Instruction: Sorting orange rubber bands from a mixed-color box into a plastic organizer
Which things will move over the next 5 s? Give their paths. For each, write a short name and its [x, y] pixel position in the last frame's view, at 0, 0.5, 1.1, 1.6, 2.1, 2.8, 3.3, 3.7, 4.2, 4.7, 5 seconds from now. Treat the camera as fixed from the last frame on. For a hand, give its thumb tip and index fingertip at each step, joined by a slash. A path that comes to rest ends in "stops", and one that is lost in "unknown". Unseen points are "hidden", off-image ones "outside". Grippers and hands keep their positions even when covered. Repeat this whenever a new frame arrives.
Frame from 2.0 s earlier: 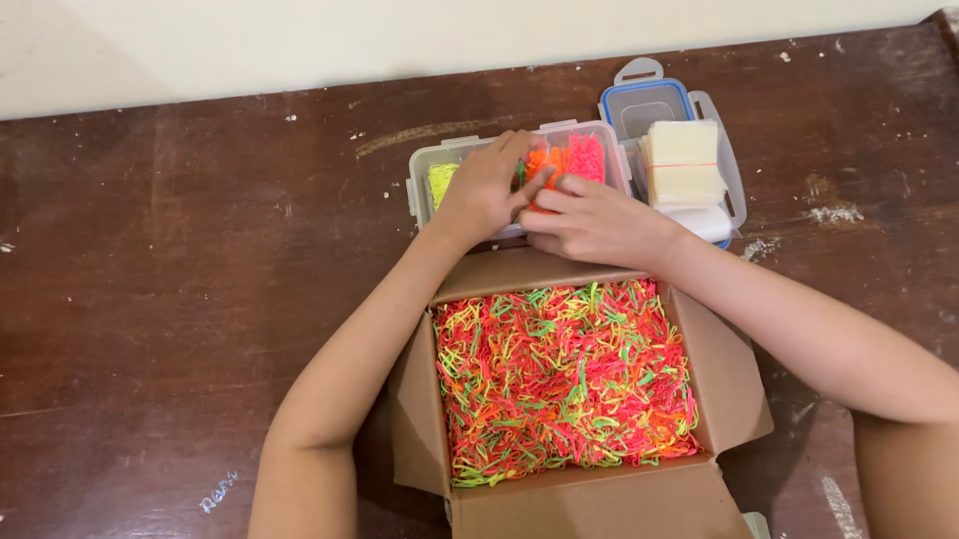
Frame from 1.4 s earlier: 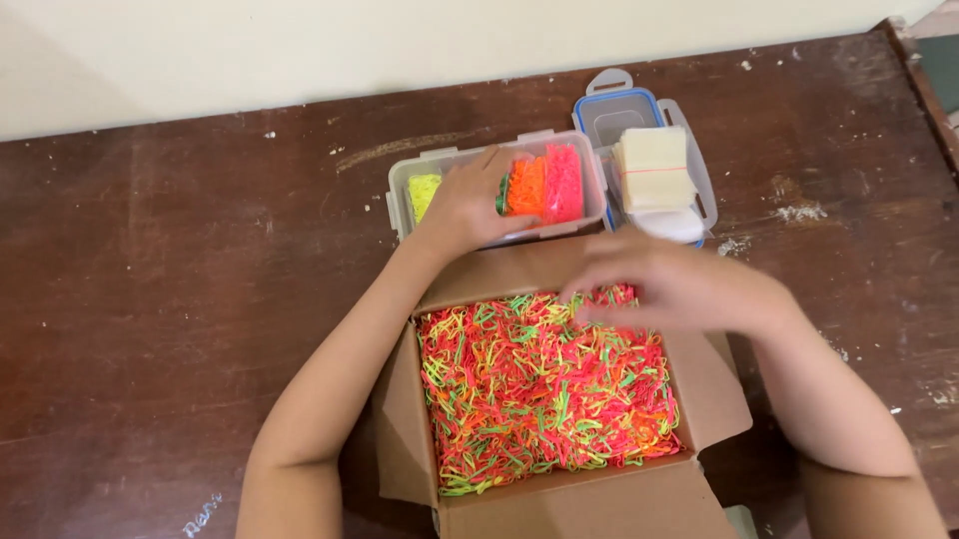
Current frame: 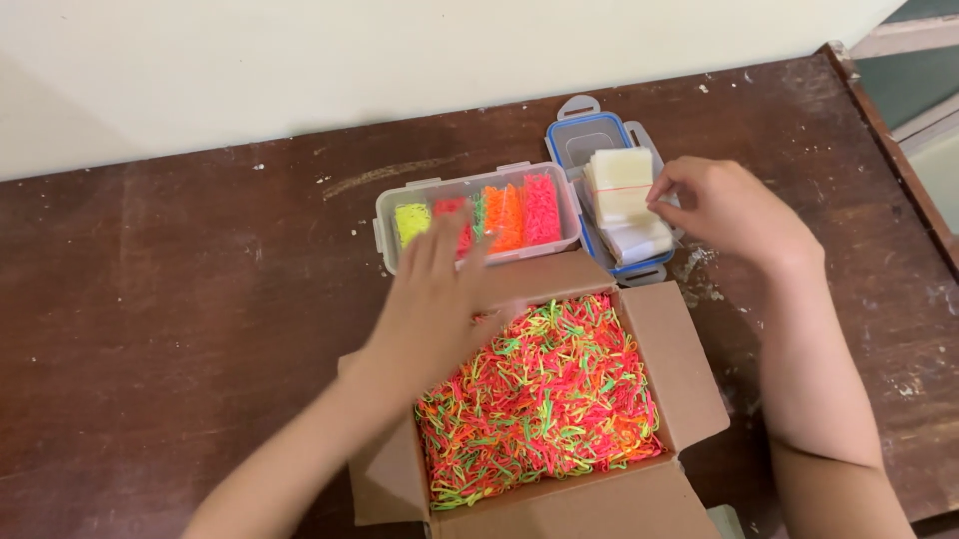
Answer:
small clear plastic bag: [626, 211] [615, 216] [577, 238] [583, 257] [606, 291] [592, 289] [580, 307] [530, 279] [535, 291] [544, 295] [556, 306]
left hand: [520, 308]/[494, 232] [526, 272]/[521, 235] [553, 255]/[553, 272] [539, 252]/[551, 244] [599, 322]/[636, 222] [613, 324]/[617, 225] [621, 341]/[626, 242] [550, 303]/[537, 241] [548, 300]/[539, 261] [546, 303]/[549, 302] [561, 318]/[565, 316]
right hand: [657, 206]/[654, 206] [655, 200]/[648, 196] [609, 274]/[620, 193] [628, 249]/[617, 260] [613, 292]/[622, 297] [619, 331]/[602, 283] [634, 339]/[593, 306] [627, 370]/[599, 334] [587, 419]/[556, 360] [610, 405]/[575, 356] [601, 337]/[585, 305]

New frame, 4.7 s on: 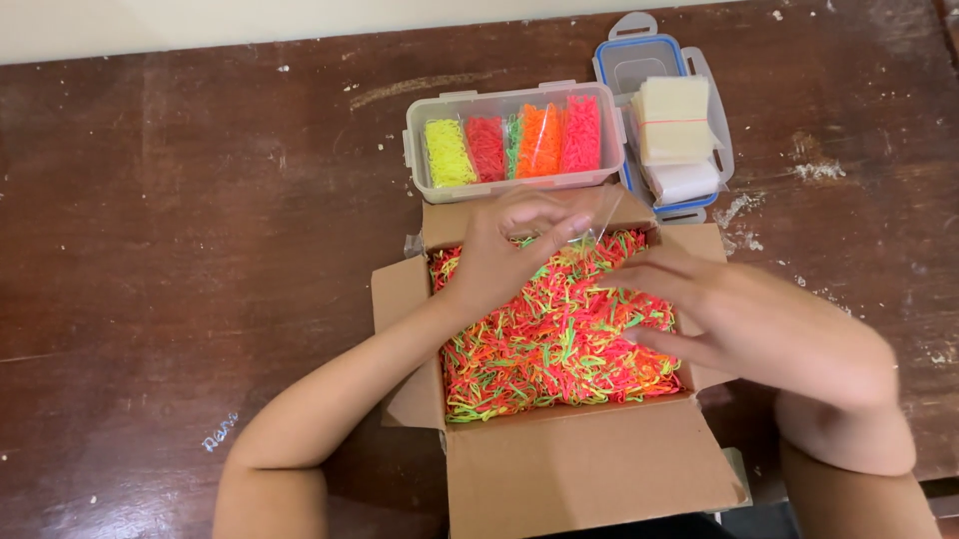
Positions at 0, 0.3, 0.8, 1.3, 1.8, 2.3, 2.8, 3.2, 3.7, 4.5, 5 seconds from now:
small clear plastic bag: [581, 217] [595, 228] [588, 240] [583, 250] [587, 247] [593, 255] [593, 254] [594, 254] [594, 255] [558, 204] [544, 196]
left hand: [583, 225]/[586, 226] [597, 242]/[601, 240] [597, 252]/[591, 235] [597, 265]/[597, 226] [608, 255]/[611, 199] [627, 282]/[615, 194] [613, 269]/[616, 207] [618, 278]/[618, 210] [615, 277]/[615, 207] [581, 221]/[575, 176] [566, 206]/[553, 155]
right hand: [637, 334]/[605, 285] [641, 260]/[629, 226] [609, 261]/[604, 248] [613, 264]/[578, 248] [622, 249]/[594, 239] [622, 266]/[595, 251] [629, 272]/[601, 249] [632, 273]/[599, 248] [632, 279]/[588, 260] [642, 281]/[629, 253] [562, 342]/[546, 321]

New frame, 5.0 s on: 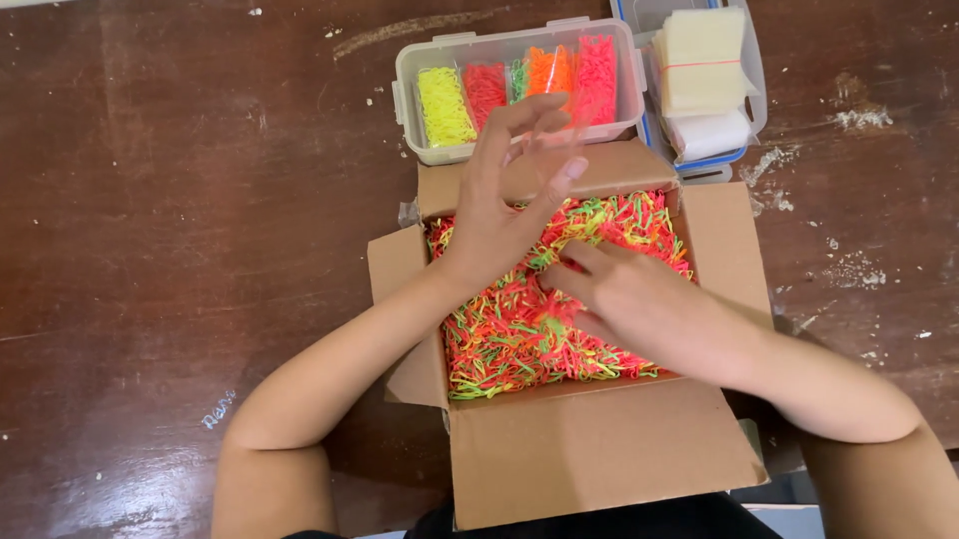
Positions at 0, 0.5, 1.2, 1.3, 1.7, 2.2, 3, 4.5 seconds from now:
small clear plastic bag: [551, 153] [552, 152] [552, 152] [551, 152] [553, 153] [555, 151] [527, 145] [502, 143]
bunch of mixed-color rubber bands: [557, 299] [567, 297] [543, 320] [574, 306] [617, 263] [597, 280] [605, 276] [578, 294]
left hand: [576, 164]/[561, 103] [577, 166]/[562, 105] [578, 166]/[566, 105] [575, 168]/[561, 107] [577, 172]/[555, 101] [579, 172]/[556, 102] [557, 156]/[524, 91] [533, 145]/[483, 79]
right hand: [569, 312]/[552, 290] [596, 312]/[573, 279] [561, 337]/[542, 312] [583, 326]/[560, 297] [633, 284]/[601, 244] [624, 304]/[578, 250] [620, 295]/[590, 269] [652, 283]/[604, 233]

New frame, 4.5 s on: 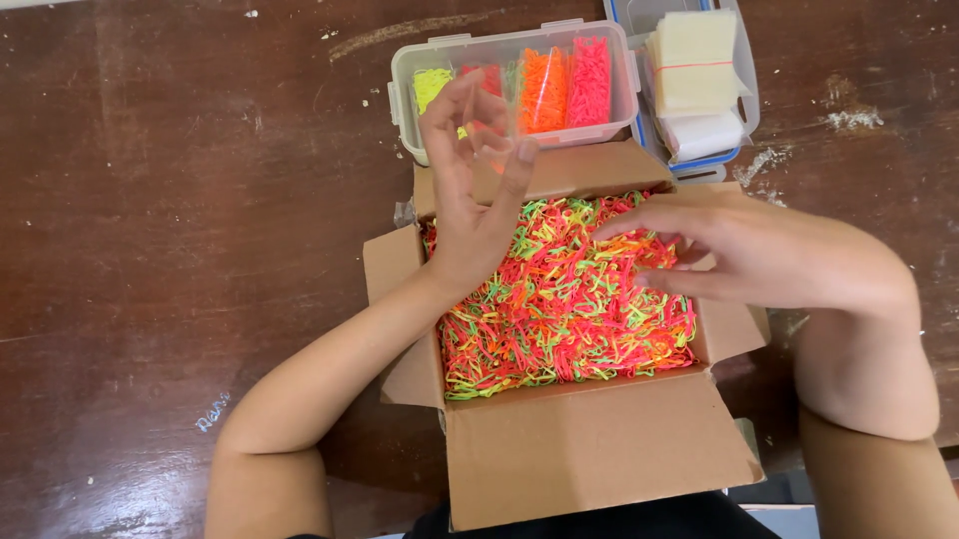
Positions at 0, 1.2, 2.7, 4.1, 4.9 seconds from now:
bunch of mixed-color rubber bands: [572, 295] [607, 273] [570, 293] [570, 293] [616, 248]
right hand: [646, 283]/[598, 234] [607, 293]/[573, 259] [645, 244]/[635, 238] [667, 237]/[648, 227] [657, 240]/[627, 222]

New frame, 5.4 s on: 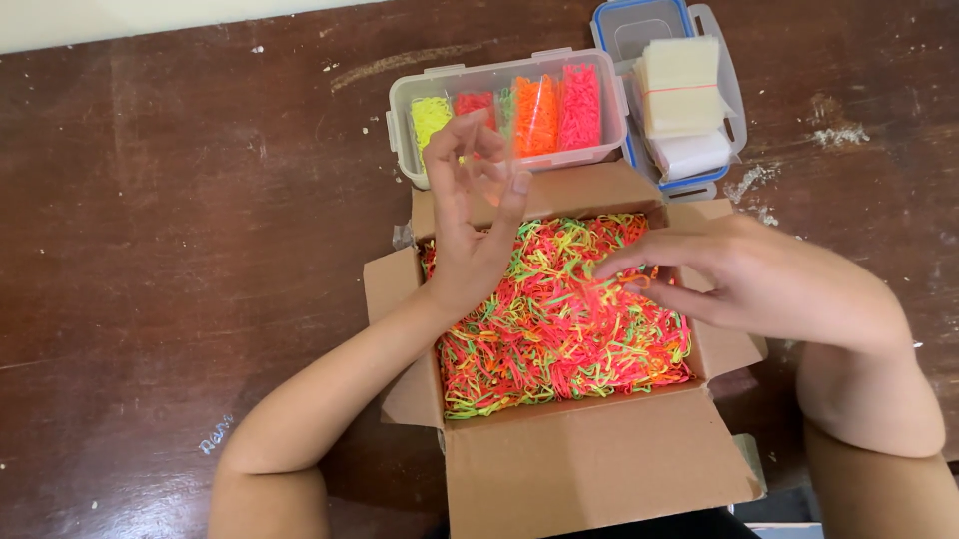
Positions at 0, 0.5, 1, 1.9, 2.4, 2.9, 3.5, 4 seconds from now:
small clear plastic bag: [489, 168] [487, 166] [469, 173] [479, 180] stops
bunch of mixed-color rubber bands: [596, 296] [568, 308] [568, 308] [568, 308] [568, 308] [568, 308] [606, 296] [557, 287]
left hand: [517, 176]/[482, 120] [516, 175]/[480, 119] [470, 179]/[442, 123] [493, 191]/[468, 132] [494, 191]/[473, 136] [496, 191]/[475, 134] [494, 190]/[472, 133] [492, 189]/[463, 118]
right hand: [642, 293]/[598, 281] [663, 279]/[627, 262] [668, 269]/[634, 257] [629, 271]/[601, 265] [640, 273]/[622, 267] [636, 268]/[607, 254] [619, 304]/[591, 286] [532, 305]/[520, 253]

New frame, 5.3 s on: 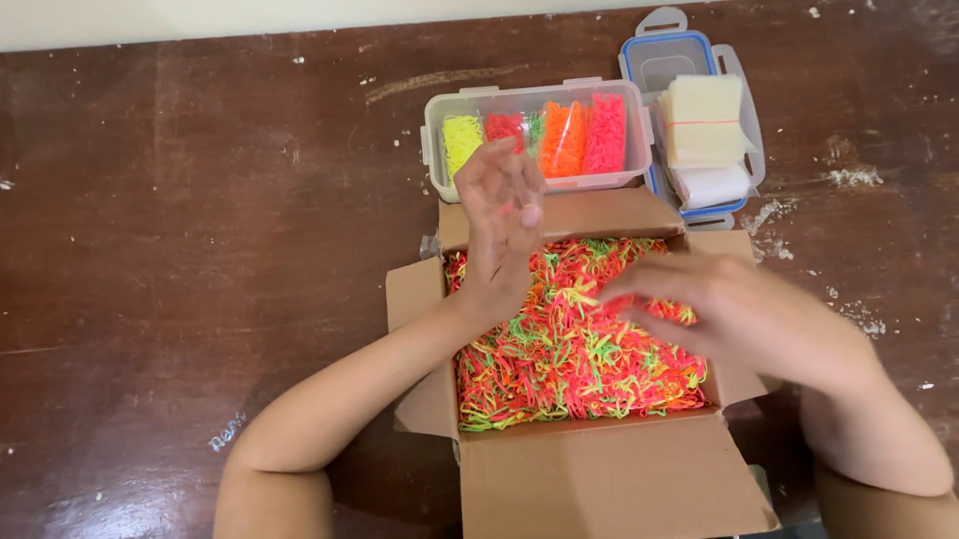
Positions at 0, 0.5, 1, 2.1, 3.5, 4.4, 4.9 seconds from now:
bunch of mixed-color rubber bands: [611, 314] [558, 322] [593, 304] [577, 333] [557, 324] [609, 324] [591, 323]
left hand: [532, 207]/[515, 153] [529, 203]/[506, 138] [530, 203]/[513, 151] [527, 204]/[506, 135] [527, 199]/[510, 150] stops
right hand: [624, 329]/[596, 310] [541, 354]/[525, 285] [636, 325]/[596, 288] [610, 213]/[613, 213] [535, 352]/[521, 311] [689, 353]/[610, 310] [646, 361]/[589, 311]

